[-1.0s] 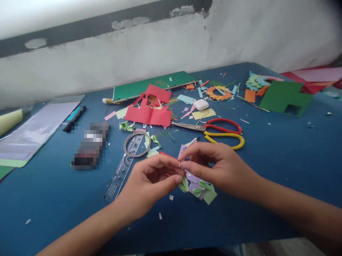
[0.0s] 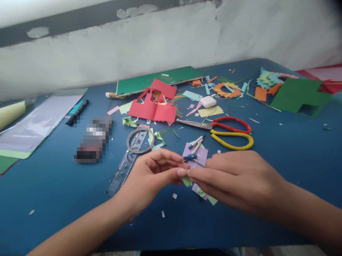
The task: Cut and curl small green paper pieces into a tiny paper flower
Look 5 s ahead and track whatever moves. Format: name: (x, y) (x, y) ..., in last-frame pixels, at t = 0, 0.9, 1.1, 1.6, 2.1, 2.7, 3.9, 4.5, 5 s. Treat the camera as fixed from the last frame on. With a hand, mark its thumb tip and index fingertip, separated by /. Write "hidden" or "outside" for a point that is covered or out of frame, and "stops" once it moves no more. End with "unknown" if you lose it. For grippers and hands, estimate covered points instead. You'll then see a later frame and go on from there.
small light green paper flower piece: (186, 179) (182, 168) (181, 167) (175, 166) (175, 170) (173, 170) (170, 161) (158, 167) (158, 157)
scissors with red and yellow handles: (220, 130) (220, 130) (220, 130) (220, 130) (220, 130) (220, 130) (219, 130) (220, 118) (225, 129)
left hand: (189, 169)/(184, 163) (189, 169)/(183, 160) (184, 164)/(178, 158) (185, 167)/(179, 161) (187, 168)/(180, 159) (180, 167)/(181, 158) (171, 155)/(172, 150) (164, 151)/(156, 147) (163, 145)/(158, 146)
right hand: (199, 176)/(193, 179) (194, 178)/(186, 168) (192, 180)/(182, 166) (190, 182)/(181, 168) (190, 176)/(175, 164) (188, 178)/(178, 164) (214, 132)/(216, 126) (218, 124)/(222, 115) (218, 134)/(225, 126)

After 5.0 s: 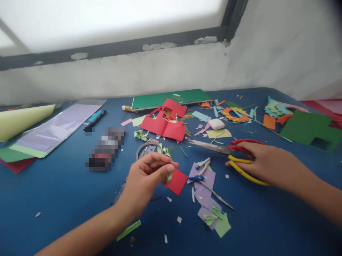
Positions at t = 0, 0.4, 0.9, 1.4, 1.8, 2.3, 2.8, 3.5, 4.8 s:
small light green paper flower piece: (170, 176) (177, 178) (181, 177) (184, 197) (193, 192) (195, 198) (197, 199) (197, 195) (197, 194)
blue and silver drawing compass: (199, 178) (199, 178) (199, 178) (259, 158) (259, 180) (269, 208) (252, 176) (287, 209) (236, 170)
left hand: (176, 164)/(170, 164) (180, 173)/(176, 163) (186, 178)/(180, 169) (192, 186)/(187, 183) (199, 198)/(195, 187) (201, 197)/(196, 188) (202, 201)/(197, 192) (201, 195)/(196, 188) (199, 195)/(198, 188)
right hand: (227, 157)/(235, 150) (234, 153)/(234, 145) (215, 191)/(219, 196) (219, 157)/(227, 175) (221, 182)/(213, 200) (216, 202)/(211, 211) (220, 175)/(213, 195) (232, 202)/(217, 213) (216, 165)/(211, 188)

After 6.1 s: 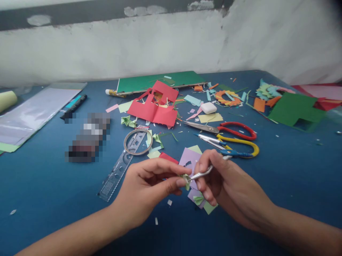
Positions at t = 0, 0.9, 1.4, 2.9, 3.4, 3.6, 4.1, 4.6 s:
small light green paper flower piece: (186, 181) (187, 182) (188, 186) (190, 193) (190, 195) (189, 192) (188, 188) (188, 186)
blue and silver drawing compass: (229, 152) (260, 161) (276, 181) (292, 202) (296, 200) (297, 204) (285, 194) (231, 154)
left hand: (188, 182)/(189, 174) (187, 186)/(186, 176) (188, 185)/(188, 176) (188, 189)/(191, 183) (188, 192)/(195, 186) (187, 189)/(194, 183) (184, 187)/(192, 182) (184, 184)/(192, 177)
right hand: (210, 150)/(204, 174) (228, 161)/(211, 180) (230, 185)/(208, 195) (231, 205)/(208, 207) (235, 205)/(210, 205) (232, 211)/(209, 207) (229, 195)/(208, 202) (215, 153)/(203, 176)

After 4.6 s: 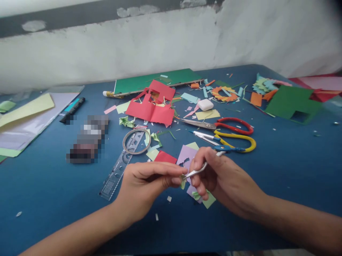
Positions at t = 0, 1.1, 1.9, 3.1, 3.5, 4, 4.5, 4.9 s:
blue and silver drawing compass: (223, 149) (238, 153) (252, 160) (250, 160) (258, 164) (256, 164) (253, 163) (260, 167)
right hand: (207, 148)/(198, 171) (214, 156)/(201, 173) (221, 165)/(203, 182) (219, 163)/(202, 180) (223, 168)/(204, 181) (221, 166)/(203, 181) (220, 167)/(205, 184) (224, 171)/(204, 182)

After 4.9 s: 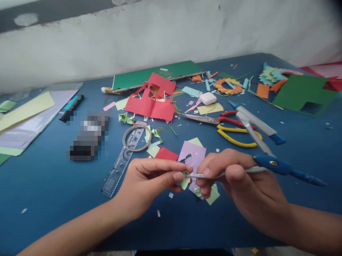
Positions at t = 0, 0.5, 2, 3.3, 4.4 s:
blue and silver drawing compass: (273, 164) (276, 166) (283, 173) (285, 186) (286, 184)
right hand: (229, 168)/(207, 180) (229, 171)/(208, 183) (233, 185)/(209, 192) (227, 195)/(201, 198) (230, 193)/(203, 194)

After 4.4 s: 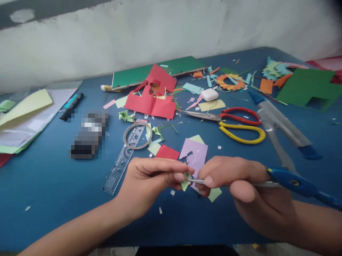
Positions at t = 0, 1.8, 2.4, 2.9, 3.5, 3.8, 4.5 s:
small light green paper flower piece: (186, 181) (190, 183) (192, 186) (190, 183) (191, 182) (191, 181) (186, 173)
blue and silver drawing compass: (293, 182) hidden hidden hidden hidden hidden (293, 223)
left hand: (189, 175)/(187, 170) (191, 187)/(189, 175) (193, 189)/(191, 178) (192, 186)/(189, 174) (194, 188)/(187, 175) (193, 185)/(186, 172) (191, 179)/(181, 167)
right hand: (233, 191)/(206, 192) (259, 235)/(216, 208) unknown

